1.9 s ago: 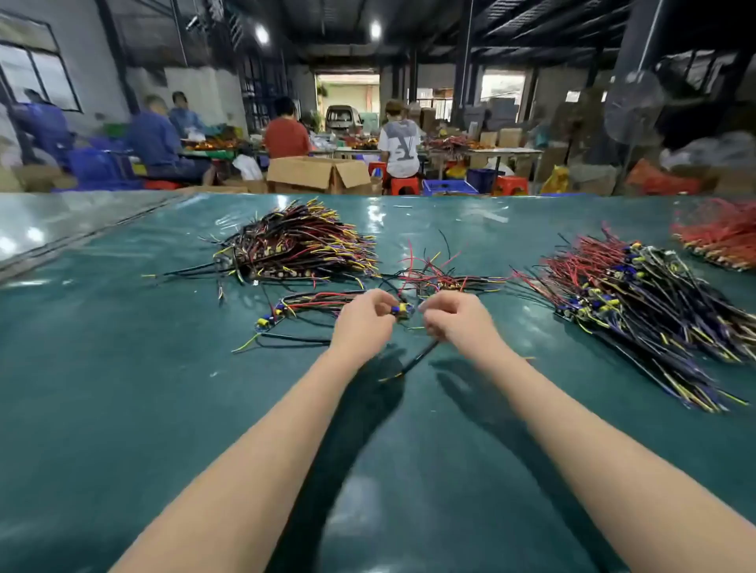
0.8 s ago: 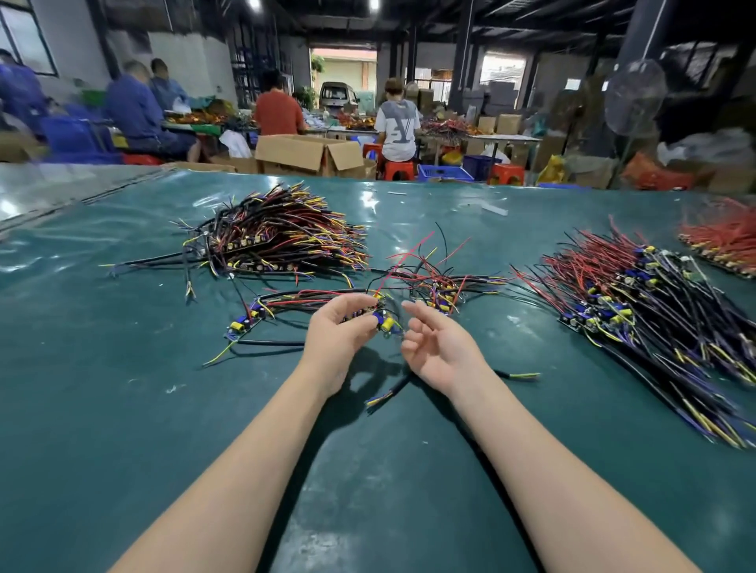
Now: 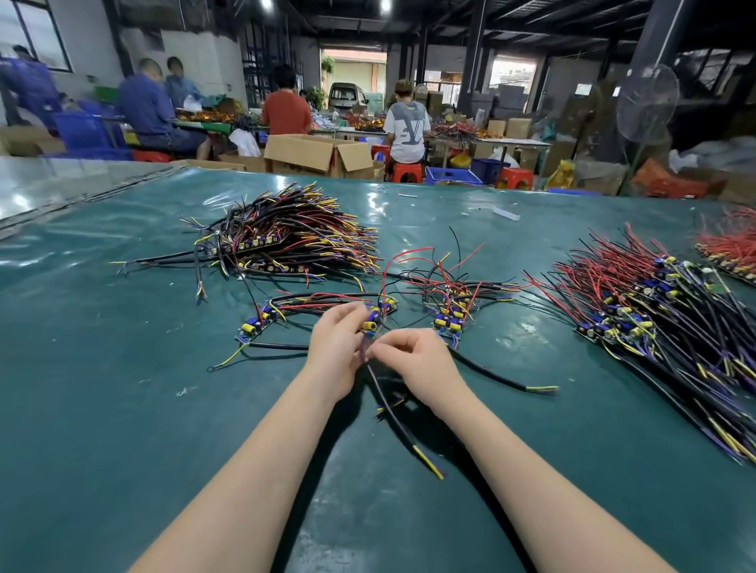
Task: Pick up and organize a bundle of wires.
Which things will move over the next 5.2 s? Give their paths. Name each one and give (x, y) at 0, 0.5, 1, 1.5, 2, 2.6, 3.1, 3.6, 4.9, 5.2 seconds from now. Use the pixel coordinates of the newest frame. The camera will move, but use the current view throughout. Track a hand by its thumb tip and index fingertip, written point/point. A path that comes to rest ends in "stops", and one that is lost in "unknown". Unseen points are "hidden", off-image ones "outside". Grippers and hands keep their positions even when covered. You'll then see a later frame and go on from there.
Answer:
wire assembly with blue and yellow circuit board: (371, 321) (391, 328) (399, 333) (393, 343) (384, 346) (382, 349) (386, 360) (385, 355) (391, 364) (383, 349)
left hand: (368, 309)/(367, 305) (393, 342)/(393, 318) (396, 354)/(408, 330) (378, 366)/(397, 336) (385, 335)/(388, 338) (398, 334)/(401, 343) (403, 347)/(406, 352) (397, 334)/(409, 344) (421, 341)/(412, 355) (395, 319)/(391, 337)
right hand: (370, 350)/(362, 358) (397, 323)/(406, 289) (404, 323)/(397, 322) (404, 328)/(399, 330) (403, 321)/(397, 325) (401, 323)/(401, 325) (441, 309)/(445, 314) (434, 306)/(432, 311) (465, 293)/(462, 301) (399, 312)/(393, 318)

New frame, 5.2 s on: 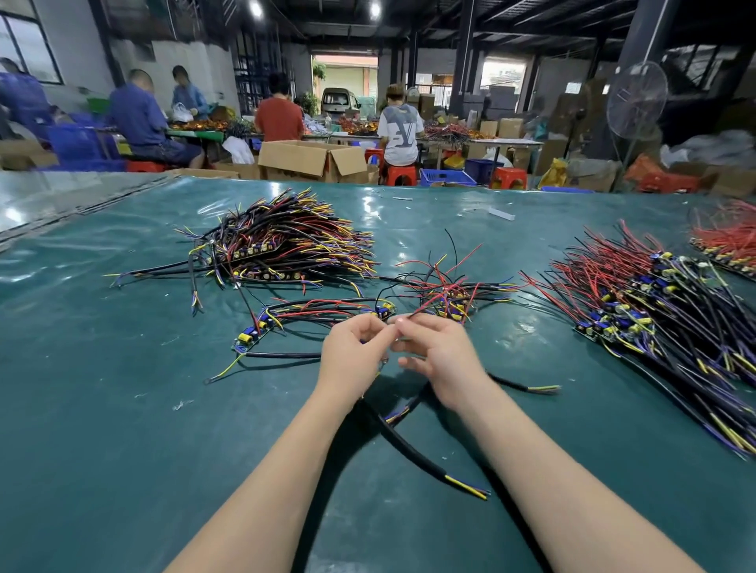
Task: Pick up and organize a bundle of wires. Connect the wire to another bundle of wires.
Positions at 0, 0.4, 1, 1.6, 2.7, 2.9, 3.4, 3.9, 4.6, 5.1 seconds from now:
wire assembly with blue and yellow circuit board: (383, 354) (395, 330) (392, 339) (374, 364) (361, 342) (359, 343) (367, 334) (361, 321) (356, 324) (363, 316)
left hand: (394, 324)/(390, 343) (392, 342)/(388, 326) (390, 347)/(386, 332) (401, 352)/(405, 363) (362, 304)/(358, 305) (358, 301)/(350, 297) (379, 343)/(387, 330) (367, 316)/(357, 301) (367, 318)/(364, 315) (371, 318)/(377, 304)
right hand: (398, 317)/(392, 323) (411, 317)/(408, 320) (402, 318)/(402, 330) (413, 314)/(415, 325) (383, 351)/(377, 348) (384, 348)/(380, 350) (404, 356)/(389, 347) (383, 336)/(385, 350) (388, 345)/(388, 343) (388, 331)/(390, 345)

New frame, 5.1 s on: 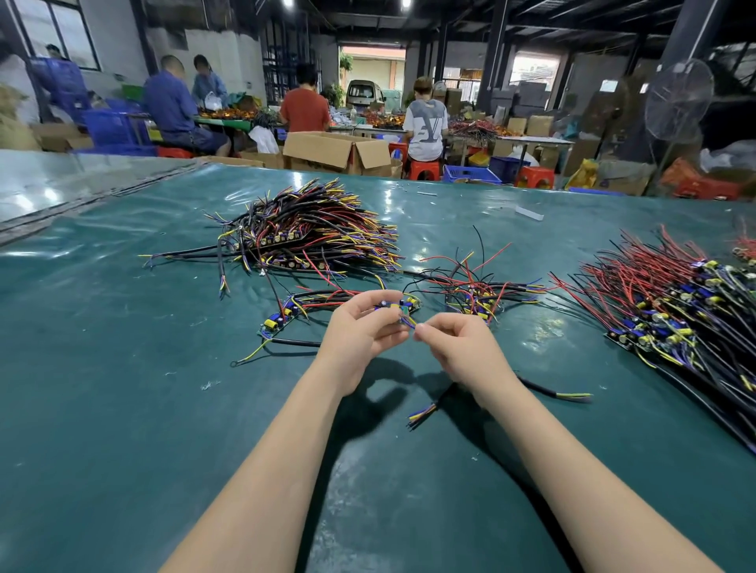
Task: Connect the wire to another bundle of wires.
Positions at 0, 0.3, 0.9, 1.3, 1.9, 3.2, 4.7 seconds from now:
wire assembly with blue and yellow circuit board: (390, 310) (389, 312) (391, 299) (389, 315) (390, 313) (404, 317) (436, 314)
left hand: (398, 311)/(405, 298) (405, 329)/(405, 297) (406, 302)/(408, 289) (400, 315)/(389, 296) (395, 304)/(400, 302) (405, 311)/(404, 310) (412, 335)/(408, 356)
right hand: (413, 326)/(416, 340) (409, 341)/(420, 348) (416, 325)/(407, 332) (412, 347)/(413, 349) (415, 324)/(421, 330) (407, 335)/(404, 326) (424, 321)/(444, 320)

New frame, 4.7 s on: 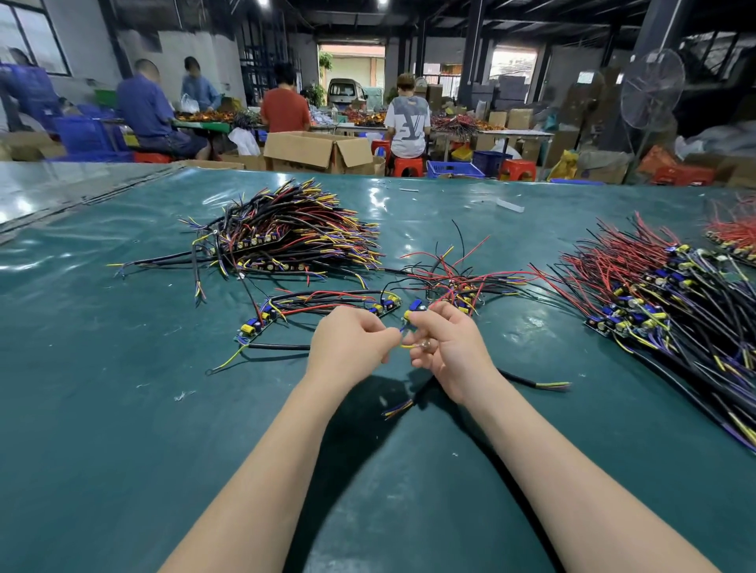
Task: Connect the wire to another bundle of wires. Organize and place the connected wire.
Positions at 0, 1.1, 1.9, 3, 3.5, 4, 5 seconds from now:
left hand: (392, 333)/(387, 354) (395, 329)/(403, 326) (396, 316)/(406, 334) (390, 329)/(404, 341) (408, 324)/(415, 340) (403, 331)/(406, 351) (410, 331)/(412, 335)
right hand: (403, 318)/(422, 316) (427, 297)/(436, 316) (412, 310)/(417, 314) (418, 304)/(416, 313) (407, 309)/(417, 313) (414, 294)/(405, 313) (414, 295)/(417, 308)

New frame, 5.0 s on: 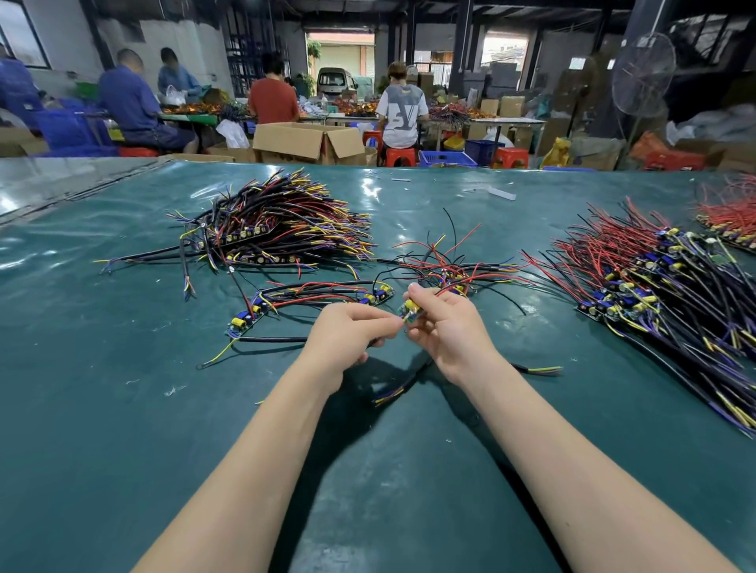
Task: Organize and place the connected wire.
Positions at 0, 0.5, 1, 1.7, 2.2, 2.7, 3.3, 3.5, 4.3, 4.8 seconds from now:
wire assembly with blue and yellow circuit board: (410, 308) (410, 309) (410, 313) (410, 301) (401, 290) (438, 283) (451, 264) (446, 265) (460, 263) (459, 267)
left hand: (401, 321)/(403, 324) (399, 317)/(399, 321) (398, 324)/(400, 323) (399, 324)/(397, 329) (398, 308)/(402, 312) (420, 322)/(430, 340) (391, 345)/(394, 361) (390, 352)/(401, 363) (383, 343)/(394, 354) (402, 333)/(406, 357)
right hand: (405, 284)/(408, 297) (404, 283)/(406, 292) (399, 290)/(406, 300) (389, 300)/(399, 298) (385, 301)/(386, 311) (420, 289)/(421, 295) (431, 268)/(433, 271) (428, 268)/(428, 271) (442, 263)/(441, 267) (443, 263)/(441, 266)

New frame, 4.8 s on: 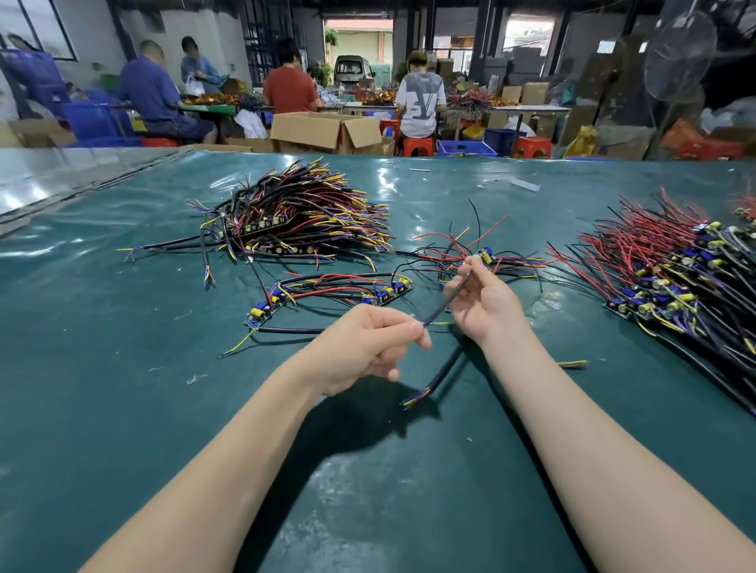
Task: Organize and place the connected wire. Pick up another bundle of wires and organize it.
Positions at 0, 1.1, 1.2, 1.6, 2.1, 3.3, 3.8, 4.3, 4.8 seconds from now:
wire assembly with blue and yellow circuit board: (484, 258) (451, 248) (440, 251) (433, 255) (408, 271) (383, 298) (382, 307) (374, 309) (369, 304)
left hand: (425, 325)/(429, 350) (403, 298)/(417, 332) (400, 297)/(400, 340) (388, 306)/(398, 338) (373, 295)/(381, 310) (372, 312)/(377, 316) (380, 309)/(387, 313) (381, 315)/(374, 317) (361, 315)/(360, 311)
right hand: (466, 254)/(464, 257) (428, 255)/(431, 257) (416, 260)/(420, 262) (404, 266)/(417, 269) (379, 279)/(392, 280) (391, 289)/(395, 297) (390, 291)/(387, 290) (390, 286)/(387, 299) (378, 290)/(382, 294)

